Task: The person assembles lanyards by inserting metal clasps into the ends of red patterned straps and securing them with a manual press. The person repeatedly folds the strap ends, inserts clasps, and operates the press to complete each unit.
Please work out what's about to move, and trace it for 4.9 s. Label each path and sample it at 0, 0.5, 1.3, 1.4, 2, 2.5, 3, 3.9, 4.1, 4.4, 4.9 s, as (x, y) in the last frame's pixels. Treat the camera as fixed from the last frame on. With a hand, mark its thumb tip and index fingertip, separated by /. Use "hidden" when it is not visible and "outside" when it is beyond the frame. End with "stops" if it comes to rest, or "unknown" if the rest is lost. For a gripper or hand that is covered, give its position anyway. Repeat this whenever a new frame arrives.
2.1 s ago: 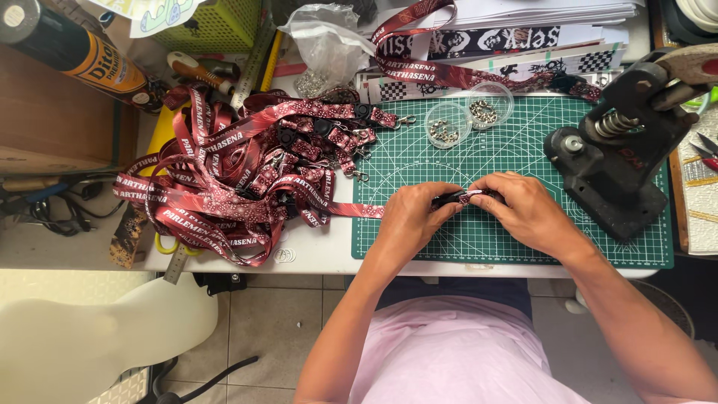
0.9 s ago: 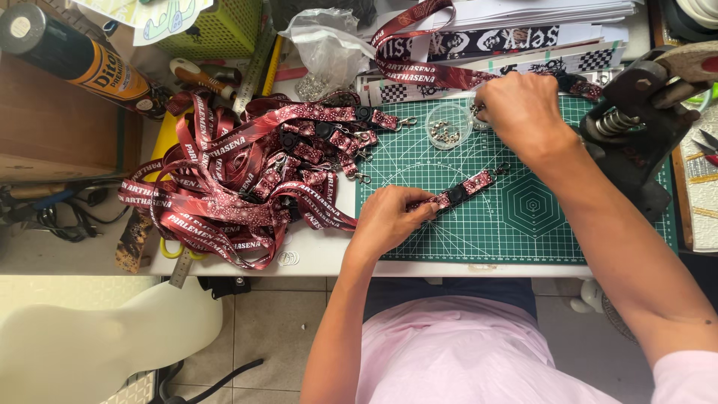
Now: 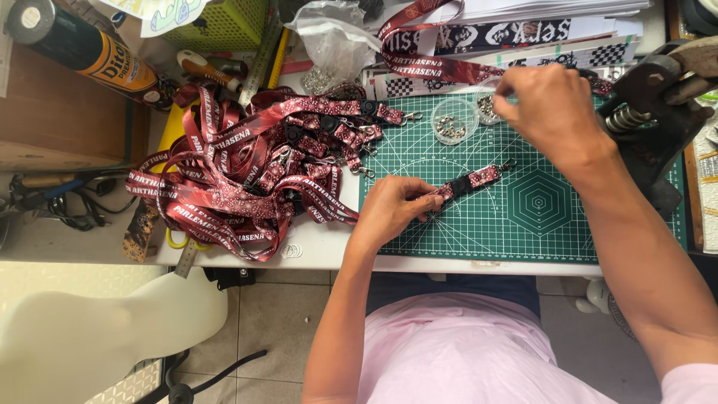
red patterned lanyard with black buckle: (445, 192) (440, 192) (429, 188) (428, 187) (426, 193) (425, 191) stops
left hand: (440, 199)/(438, 198) (436, 199)/(435, 197) (430, 192)/(429, 185) stops
right hand: (495, 96)/(504, 90) (461, 191)/(455, 186) (444, 197)/(441, 187) (444, 197)/(440, 186) (440, 195)/(435, 171) (440, 197)/(438, 182) (438, 198)/(430, 182) (433, 196)/(435, 187) stops

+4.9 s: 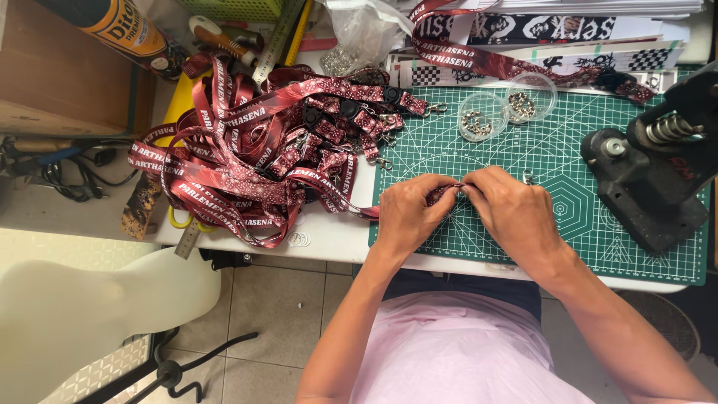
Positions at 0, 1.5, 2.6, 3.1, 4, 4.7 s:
red patterned lanyard with black buckle: (447, 189) (462, 182) (465, 190) stops
right hand: (464, 190)/(468, 183) (482, 114)/(480, 110) (483, 192)/(465, 181) (475, 194)/(469, 182) (477, 199)/(468, 184) (467, 197)/(467, 185)

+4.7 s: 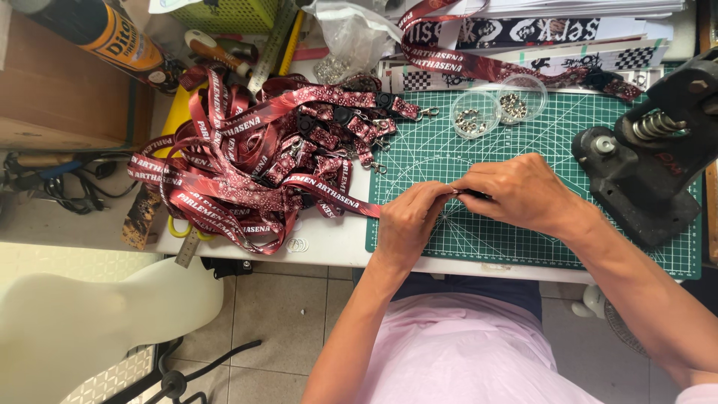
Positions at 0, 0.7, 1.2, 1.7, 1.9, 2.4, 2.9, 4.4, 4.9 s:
red patterned lanyard with black buckle: (454, 192) (476, 210) (469, 196) (459, 197) (457, 195) (477, 211) (502, 194) (493, 202) (446, 178)
left hand: (449, 196)/(447, 188) (474, 210)/(480, 201) (460, 195)/(470, 182) (475, 206)/(466, 196) (471, 205)/(461, 197) (514, 225)/(501, 198) (537, 204)/(537, 202) (529, 214)/(520, 211) (576, 140)/(561, 142)
right hand: (461, 198)/(460, 187) (485, 219)/(482, 207) (502, 209)/(495, 193) (504, 213)/(497, 190) (506, 212)/(504, 194) (516, 226)/(514, 200) (564, 211)/(555, 181) (569, 211)/(557, 195) (599, 210)/(604, 179)

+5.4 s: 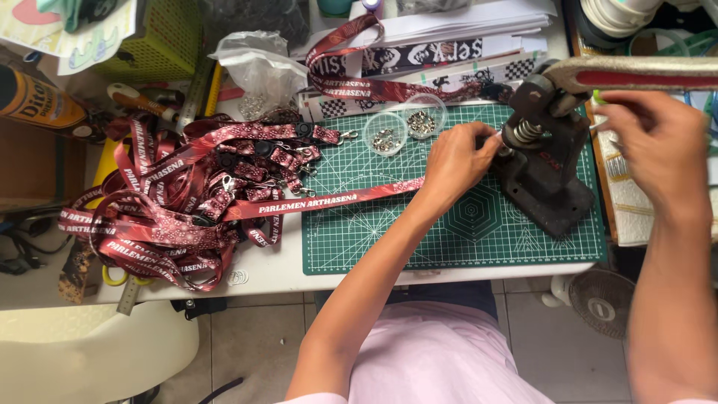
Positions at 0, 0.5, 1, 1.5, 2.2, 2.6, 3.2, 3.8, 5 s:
red patterned lanyard with black buckle: (387, 191) (383, 191) (388, 187) (390, 183) (398, 173) (397, 176) (394, 177) (394, 184) (392, 184)
left hand: (502, 136)/(494, 134) (496, 141)/(494, 138) (496, 144)/(496, 141) (492, 141)/(490, 136) (500, 155)/(491, 143) (497, 156)/(497, 139) (504, 156)/(495, 138) (500, 148)/(491, 138) (486, 133)/(483, 123)
right hand: (606, 115)/(607, 107) (558, 117)/(551, 114) (565, 106)/(558, 104) (563, 106)/(556, 100) (562, 102)/(556, 88) (560, 102)/(554, 84) (561, 107)/(553, 84) (543, 114)/(533, 110) (533, 106)/(513, 108)

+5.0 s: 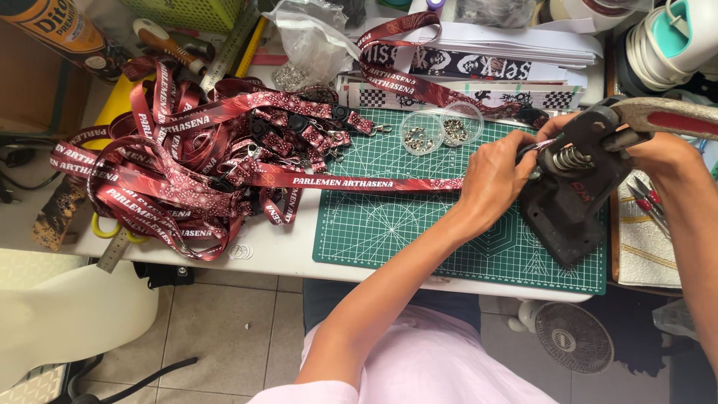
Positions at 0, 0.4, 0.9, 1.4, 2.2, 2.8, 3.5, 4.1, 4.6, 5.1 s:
red patterned lanyard with black buckle: (420, 184) (420, 184) (418, 187) (417, 190) (416, 192) (418, 191) (415, 191) (410, 190) (399, 189) (401, 190)
manual press lever with red stripe: (673, 116) (673, 116) (673, 116) (673, 116) (673, 116) (673, 116) (673, 116) (673, 116) (673, 116) (620, 149)
left hand: (536, 152)/(531, 142) (535, 156)/(533, 141) (535, 159)/(533, 145) (539, 166)/(530, 159) (537, 176)/(531, 165) (546, 174)/(539, 162) (545, 178)/(542, 156) (534, 182)/(535, 164) (531, 179)/(537, 160) (546, 176)/(534, 163)
right hand: (578, 137)/(552, 134) (578, 154)/(547, 139) (585, 146)/(553, 137) (601, 128)/(580, 118) (584, 139)/(571, 133) (606, 161)/(602, 146) (549, 185)/(562, 156) (554, 197)/(569, 169) (678, 188)/(701, 139) (717, 165)/outside

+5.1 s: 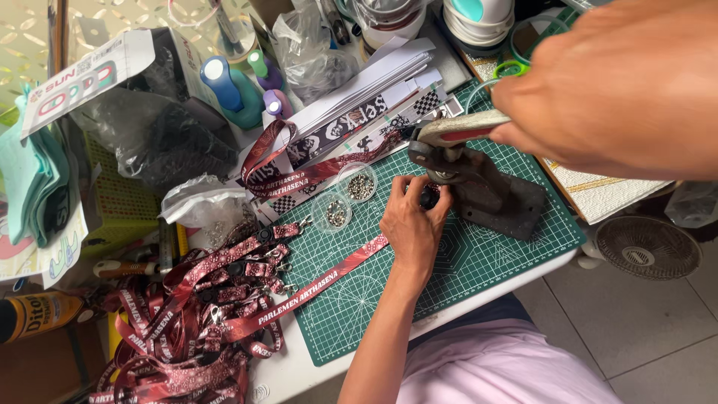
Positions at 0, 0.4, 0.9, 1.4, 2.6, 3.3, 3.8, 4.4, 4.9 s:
red patterned lanyard with black buckle: (359, 256) (362, 250) (360, 255) (352, 257) (366, 253) (366, 253) (367, 253) (358, 268) (387, 278)
manual press lever with red stripe: (488, 123) (515, 123) (518, 142) (512, 142) (471, 140) (501, 123) (494, 176) stops
left hand: (445, 185)/(430, 180) (445, 186)/(433, 181) (443, 187)/(431, 182) (437, 206)/(420, 184) (640, 167)/(587, 161) (391, 212)/(407, 185) (447, 195)/(433, 177) (418, 222)/(410, 203) (410, 288)/(406, 268)
right hand: (514, 145)/(559, 114) (522, 149)/(557, 125) (539, 167)/(552, 159) (533, 167)/(566, 159) (591, 194)/(597, 188) (510, 111)/(547, 89) unknown

